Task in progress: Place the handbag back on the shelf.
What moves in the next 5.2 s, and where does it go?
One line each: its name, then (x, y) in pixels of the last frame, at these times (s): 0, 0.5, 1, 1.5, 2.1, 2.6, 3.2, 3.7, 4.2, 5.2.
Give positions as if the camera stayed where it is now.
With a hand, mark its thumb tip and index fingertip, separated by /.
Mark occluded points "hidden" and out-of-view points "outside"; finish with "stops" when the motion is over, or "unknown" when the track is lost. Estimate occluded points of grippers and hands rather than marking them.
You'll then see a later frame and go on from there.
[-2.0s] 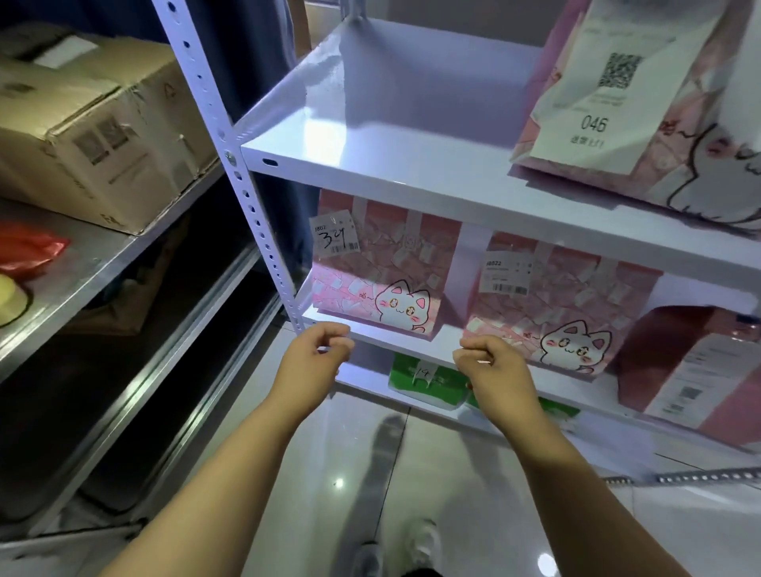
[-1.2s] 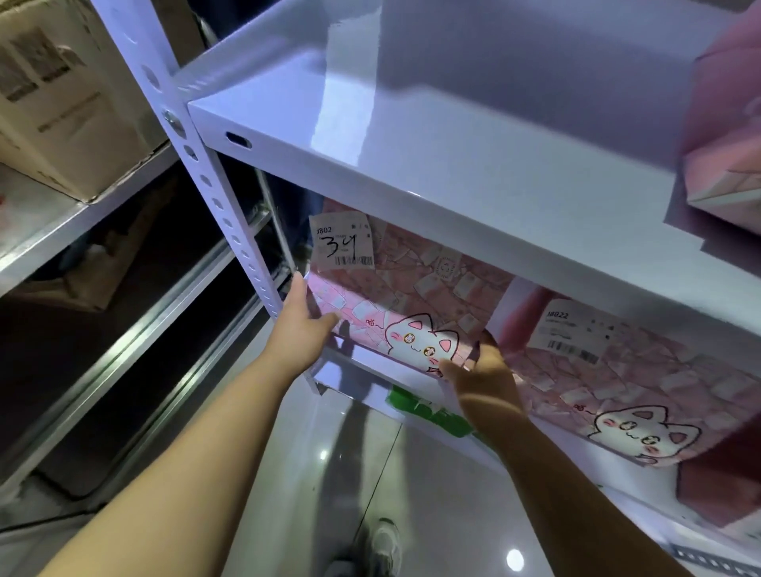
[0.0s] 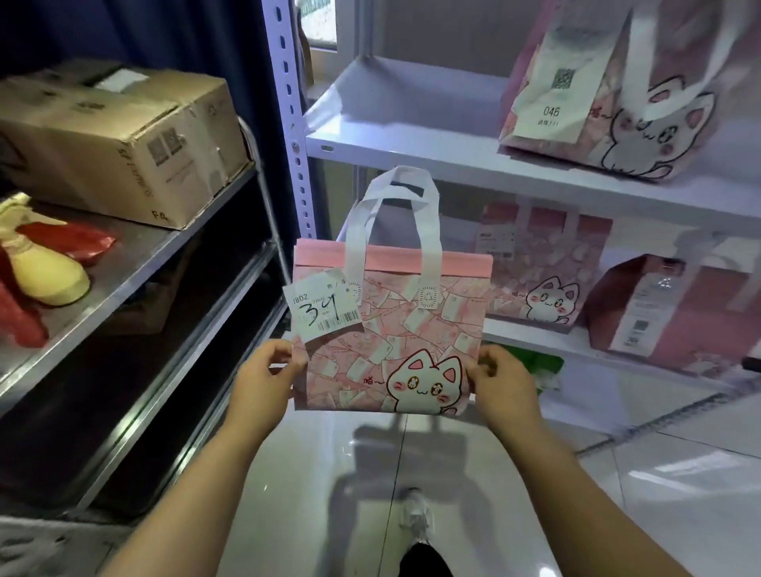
pink cat bag with tag 34: (390, 327) (398, 191) (419, 33) (427, 52) (431, 36) (428, 35) (418, 34) stops
pink cat bag with receipt 046: (618, 89) (618, 89) (618, 89) (618, 89) (618, 89) (618, 89) (618, 89) (612, 87) (634, 103) outside
left hand: (302, 355)/(305, 358) (251, 244)/(254, 240) (284, 74)/(292, 55) (330, 76)/(338, 57) (354, 69)/(346, 22) (359, 69)/(355, 29) (442, 61)/(448, 25) (574, 67)/(560, 7) (636, 71)/(626, 12) outside
right hand: (469, 361)/(462, 362) (523, 252)/(514, 246) (540, 86)/(534, 63) (516, 92)/(523, 60) (500, 82)/(507, 42) (491, 88)/(504, 52) (597, 98)/(603, 83) (716, 104)/(721, 105) outside outside

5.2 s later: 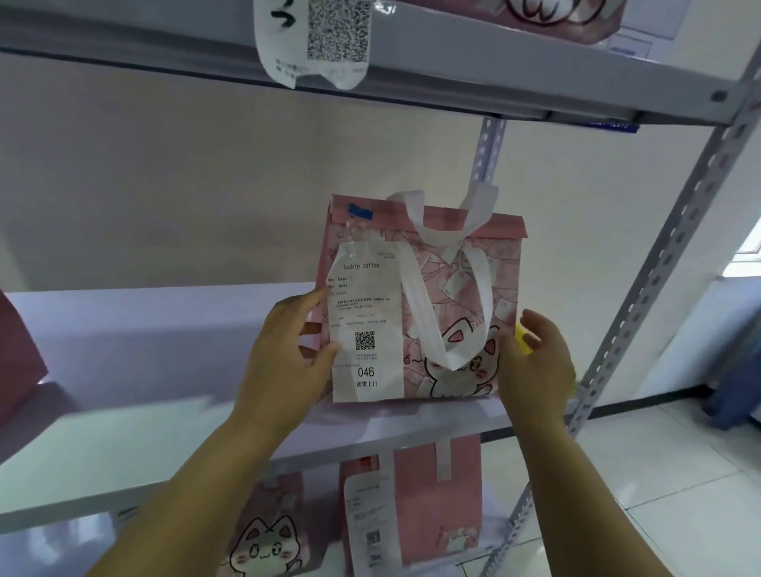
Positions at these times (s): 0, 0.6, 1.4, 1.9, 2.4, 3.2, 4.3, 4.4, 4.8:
pink cat bag with tag 34: (17, 357) (17, 357) outside (71, 321) (192, 310) (223, 310) stops
pink cat bag with receipt 046: (422, 300) (374, 314) stops
left hand: (340, 337)/(334, 287) (39, 408)/(12, 387) outside outside (20, 388)/outside outside outside outside outside
right hand: (508, 321)/(526, 307) (210, 345)/(200, 349) outside (184, 364)/(174, 357) (287, 354)/(301, 336) outside outside outside outside

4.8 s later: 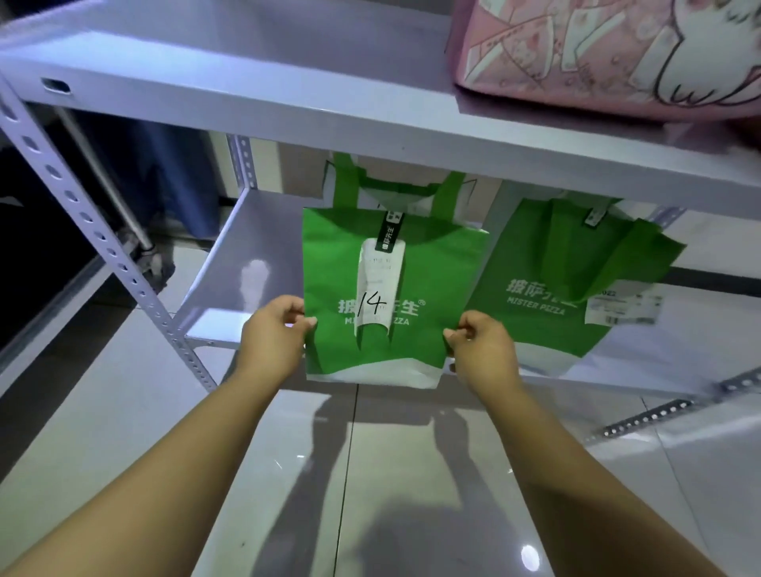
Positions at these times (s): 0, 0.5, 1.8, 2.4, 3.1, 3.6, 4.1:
green pizza bag with tag 14: (386, 295) (336, 461) hidden hidden hidden hidden hidden
left hand: (309, 320)/(314, 319) (183, 544)/(172, 563) unknown
right hand: (457, 331)/(462, 343) (479, 480)/(501, 516) unknown

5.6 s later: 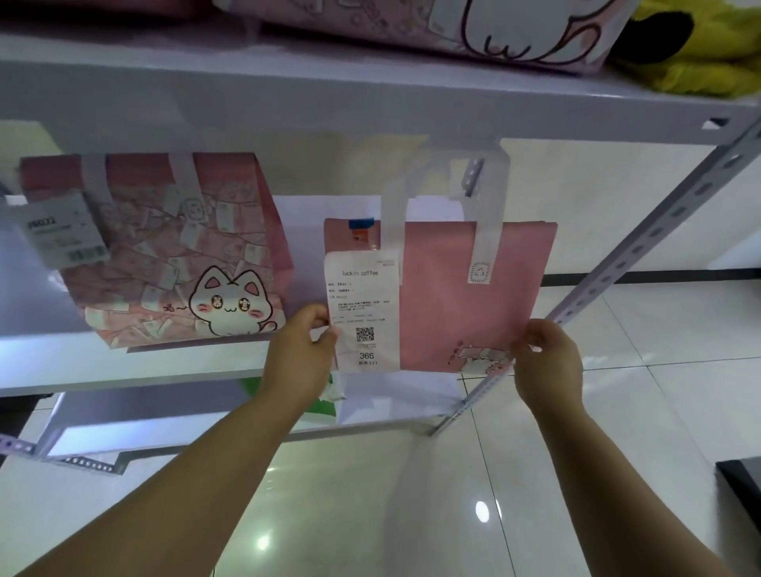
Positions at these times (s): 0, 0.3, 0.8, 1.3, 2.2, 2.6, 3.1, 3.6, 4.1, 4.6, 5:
plain pink bag with receipt 366: (434, 297) (421, 337) (89, 420) outside outside (1, 260) stops
green pizza bag with barcode label: (319, 402) (319, 402) (319, 402) (319, 402) (319, 402) (319, 402) (319, 402) (319, 402) (286, 396) (296, 489) (342, 538)
left hand: (334, 324)/(340, 321) (286, 380)/(290, 382) outside outside outside outside (211, 495)/(210, 485) (258, 414)/(250, 396) (250, 417)/(253, 408) (249, 509)/(252, 520) (277, 557)/(281, 570)
right hand: (522, 344)/(512, 329) (516, 381)/(510, 375) (181, 474)/(176, 470) outside outside/(18, 290) (133, 437)/(136, 424) (326, 471)/(325, 463) (334, 422)/(345, 404) (332, 420)/(328, 408) (349, 497)/(334, 507) (404, 537)/(393, 549)

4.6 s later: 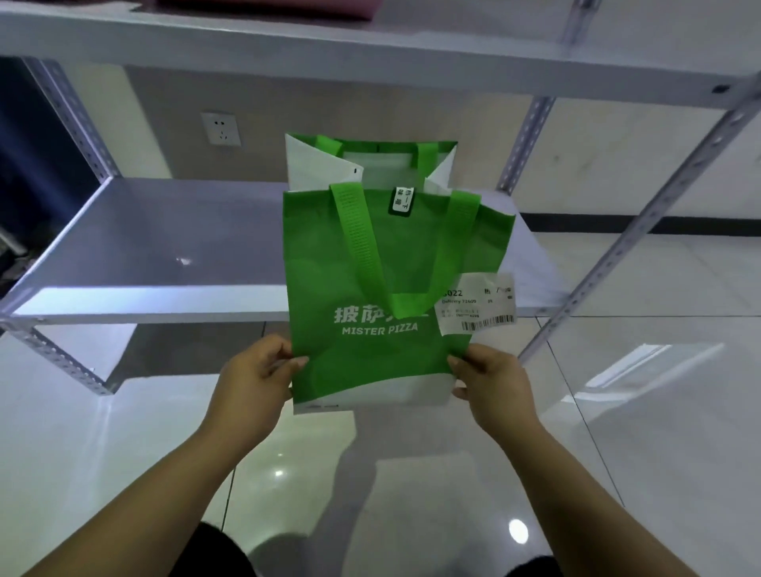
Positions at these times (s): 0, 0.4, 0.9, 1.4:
green pizza bag with barcode label: (386, 295) (651, 243) hidden outside
left hand: (297, 361)/(306, 364) (376, 349)/(393, 353) outside outside
right hand: (450, 357)/(437, 354) (604, 347)/(612, 336) outside outside

